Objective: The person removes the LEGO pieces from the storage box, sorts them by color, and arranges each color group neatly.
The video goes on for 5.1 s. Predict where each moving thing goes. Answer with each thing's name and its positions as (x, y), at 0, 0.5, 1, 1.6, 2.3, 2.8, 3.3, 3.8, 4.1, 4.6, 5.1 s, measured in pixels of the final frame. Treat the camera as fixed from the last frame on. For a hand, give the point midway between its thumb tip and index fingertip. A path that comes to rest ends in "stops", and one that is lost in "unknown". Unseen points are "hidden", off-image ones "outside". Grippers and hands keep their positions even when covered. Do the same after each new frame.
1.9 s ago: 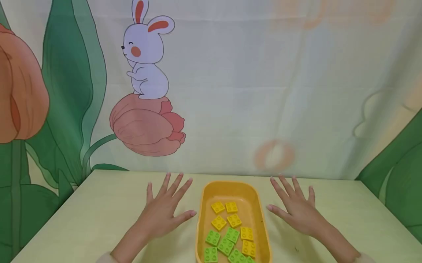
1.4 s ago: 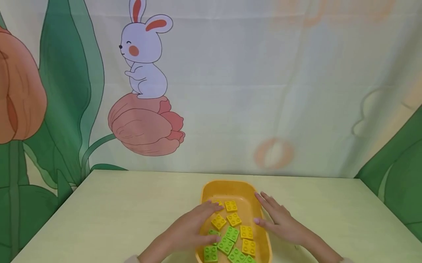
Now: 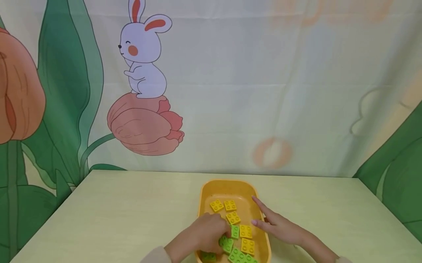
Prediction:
green square LEGO brick: (226, 244) (212, 219) (174, 219) (178, 235) stops
left hand: (226, 237) (213, 214) (178, 213) (181, 228) (180, 229) (181, 228) (196, 223) (225, 231) (231, 240) (236, 245) (234, 248)

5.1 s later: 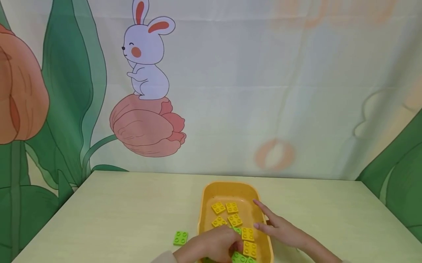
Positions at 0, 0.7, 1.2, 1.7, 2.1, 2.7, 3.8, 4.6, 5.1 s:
green square LEGO brick: (239, 258) (238, 258) (238, 254) (205, 226) (169, 228) (162, 234) (166, 236) stops
left hand: (236, 250) (239, 252) (237, 246) (204, 222) (171, 221) (165, 227) (167, 229) (170, 223) (206, 224)

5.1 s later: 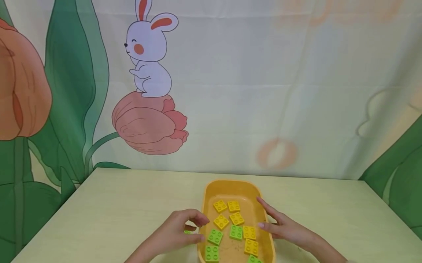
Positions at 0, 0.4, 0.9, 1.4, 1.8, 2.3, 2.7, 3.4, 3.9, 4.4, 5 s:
green square LEGO brick: (255, 259) (255, 259) (255, 259) (253, 261) (252, 260) (251, 259) (247, 250) (200, 225) (160, 220) (151, 227) (152, 230)
left hand: (208, 222) (237, 237) (254, 253) (254, 256) (254, 257) (252, 255) (245, 244) (200, 219) (164, 213) (154, 221) (156, 223)

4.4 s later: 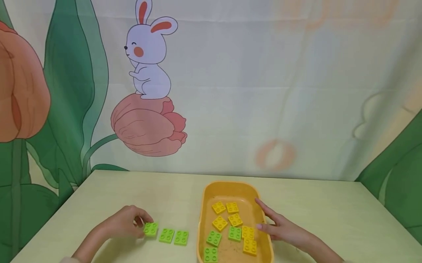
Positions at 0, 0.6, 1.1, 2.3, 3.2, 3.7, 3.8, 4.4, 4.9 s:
green square LEGO brick: (210, 255) (210, 255) (210, 255) (210, 255) (210, 255) (216, 249) (217, 248) (224, 240) (189, 219)
left hand: (154, 223) (155, 225) (155, 225) (190, 221) (216, 246) unknown

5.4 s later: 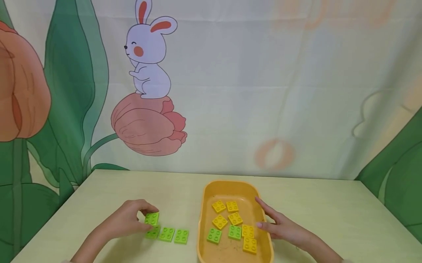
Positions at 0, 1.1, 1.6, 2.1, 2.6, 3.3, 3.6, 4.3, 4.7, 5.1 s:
green square LEGO brick: (152, 218) (138, 229) stops
left hand: (161, 213) (147, 223) (147, 223) (147, 221) (156, 213) (214, 213) (231, 221) (236, 226) stops

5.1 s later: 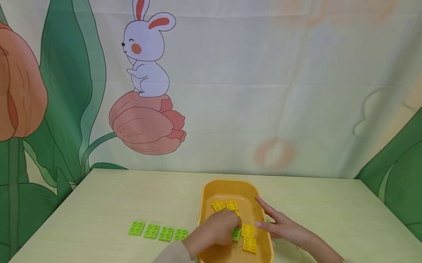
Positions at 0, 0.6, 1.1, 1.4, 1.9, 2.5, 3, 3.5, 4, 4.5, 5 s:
green square LEGO brick: (236, 233) (227, 222) (198, 209) (182, 208) (160, 216) (163, 244) (165, 252) (167, 254) stops
left hand: (236, 227) (228, 218) (203, 205) (188, 203) (169, 211) (169, 236) (171, 244) (173, 246) (172, 247) (178, 233) (207, 216)

